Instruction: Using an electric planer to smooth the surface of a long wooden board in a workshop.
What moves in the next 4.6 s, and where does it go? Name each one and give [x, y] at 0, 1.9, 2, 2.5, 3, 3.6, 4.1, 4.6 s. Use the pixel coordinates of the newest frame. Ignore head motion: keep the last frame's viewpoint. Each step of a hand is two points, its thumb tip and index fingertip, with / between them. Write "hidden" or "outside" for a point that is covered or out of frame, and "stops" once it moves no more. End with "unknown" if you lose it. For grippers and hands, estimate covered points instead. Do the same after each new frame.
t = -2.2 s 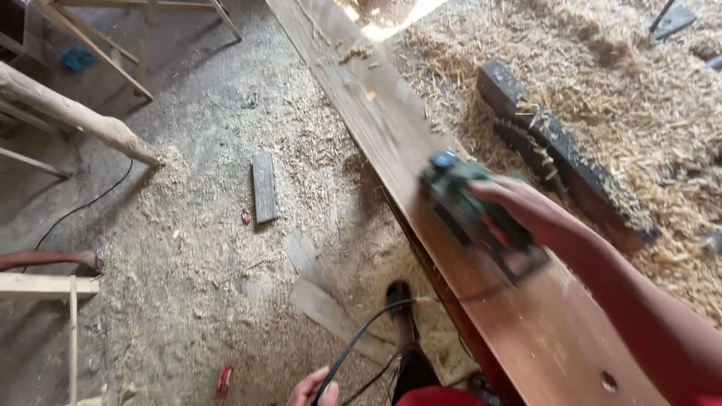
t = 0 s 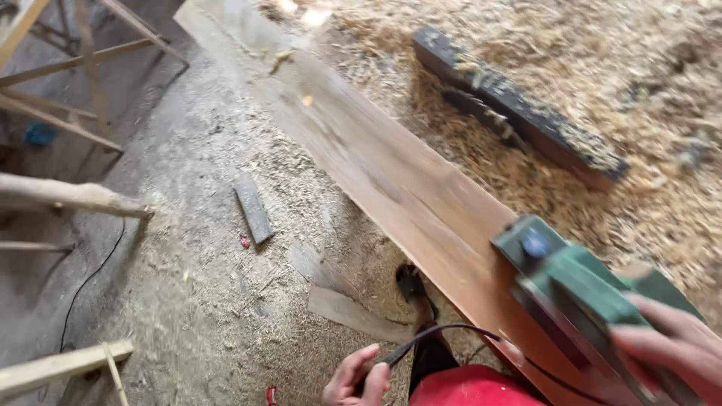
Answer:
green electric planer: [592, 310] [418, 187] [479, 250] outside [481, 254] [265, 80] [207, 42] [416, 211]
black power cord: [451, 326] [340, 310] [388, 325] outside [406, 326] [256, 186] [211, 164] [289, 225]
left hand: [381, 369]/[377, 351] [319, 342]/[306, 328] [320, 338]/[313, 332] [446, 376]/[441, 363] [356, 336]/[353, 328] [229, 213]/[228, 209] [195, 198]/[200, 196] [273, 237]/[262, 237]
right hand: [619, 360]/[613, 336] [408, 179]/[412, 184] [492, 265]/[504, 277] outside [508, 265]/[524, 290] [268, 65]/[280, 79] [188, 10]/[207, 32] [436, 234]/[442, 216]

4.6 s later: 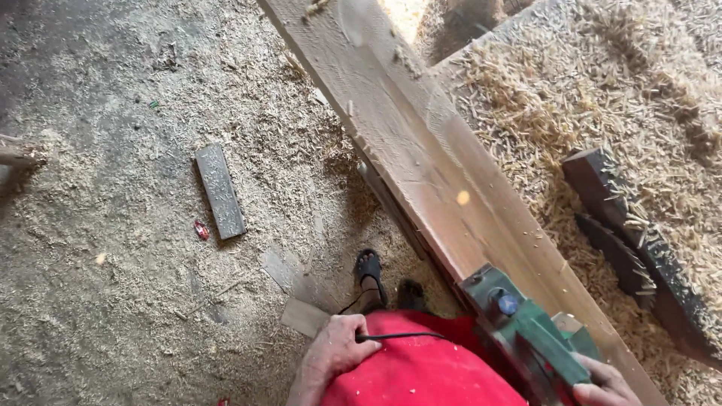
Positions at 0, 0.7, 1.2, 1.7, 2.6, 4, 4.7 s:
green electric planer: [532, 336] [384, 146] outside [336, 76] [347, 85] [457, 194] outside
black power cord: [400, 335] [363, 238] [290, 162] [294, 198] [331, 176] [354, 197] [272, 122]
left hand: [377, 344]/[363, 343] [350, 277]/[332, 290] [290, 205]/[283, 210] [279, 227]/[277, 227] [305, 202]/[302, 205] [338, 203]/[332, 205] [268, 186]/[264, 197]
right hand: [577, 387]/[565, 354] [390, 144]/[404, 163] outside [341, 51]/[350, 76] [360, 88]/[373, 113] [484, 251]/[489, 218] outside

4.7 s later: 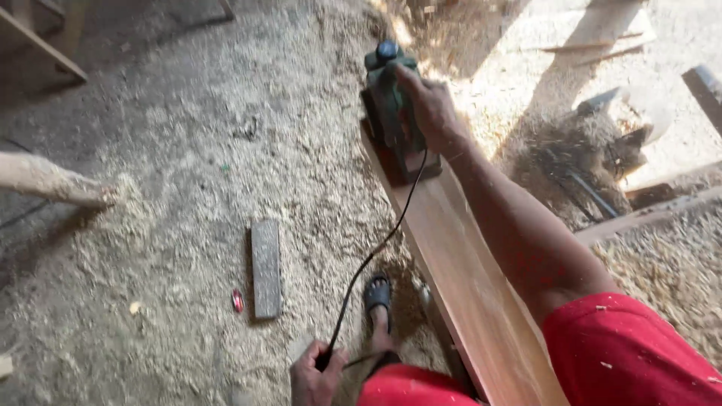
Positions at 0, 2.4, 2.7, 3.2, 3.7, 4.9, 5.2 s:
green electric planer: [397, 111] [527, 256] outside [596, 381] [451, 91] outside [559, 304]
black power cord: [359, 273] [389, 316] outside [468, 365] [379, 259] outside [415, 352]
left hand: [343, 351]/[337, 363] [351, 348]/[347, 346] [452, 353]/[457, 351] [417, 335]/[421, 330] [334, 303]/[332, 299] [403, 394]/[410, 386] [348, 375]/[347, 368]
right hand: [399, 70]/[398, 102] [539, 246]/[518, 256] outside outside [444, 45]/[447, 87] outside [574, 306]/[584, 345]

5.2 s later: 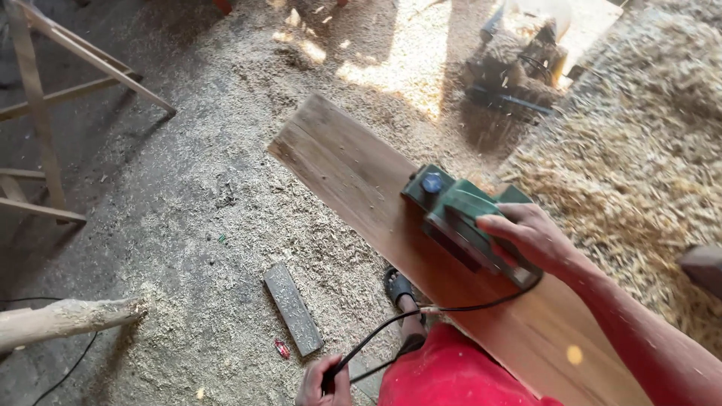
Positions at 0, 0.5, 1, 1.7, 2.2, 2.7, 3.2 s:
green electric planer: [468, 223] [338, 126] [387, 165] [412, 210] [288, 115] [447, 260] [351, 197]
black power cord: [395, 319] [359, 280] [354, 301] [385, 294] [323, 271] [361, 318] [326, 304]
left hand: [344, 362]/[339, 357] [327, 331]/[331, 332] [333, 349]/[338, 344] [340, 332]/[340, 324] [316, 335]/[314, 334] [326, 337]/[329, 335] [309, 338]/[308, 338]
right hand: [479, 219]/[502, 247] [329, 104]/[346, 123] [381, 137]/[373, 136] [431, 201]/[450, 223] [265, 78]/[303, 87] [500, 302]/[480, 256] [351, 180]/[362, 193]

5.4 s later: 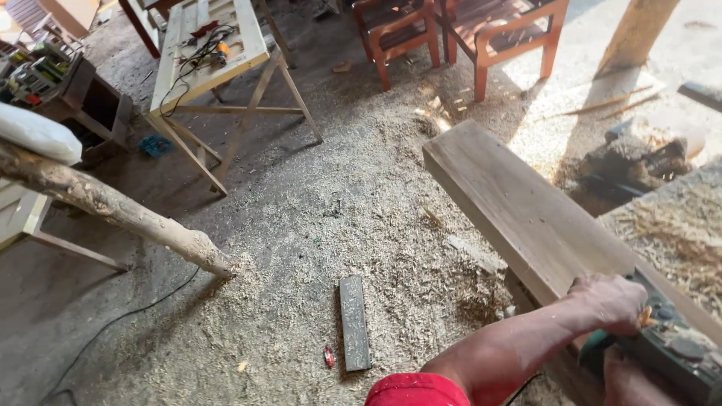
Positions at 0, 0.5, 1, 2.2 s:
green electric planer: [660, 338] [658, 351] [651, 354] [640, 356]
black power cord: hidden [528, 400] [546, 396] [544, 403]
left hand: [636, 326]/[628, 317] [623, 324]/[616, 315] [602, 324]/[598, 330] [602, 330]/[586, 323]

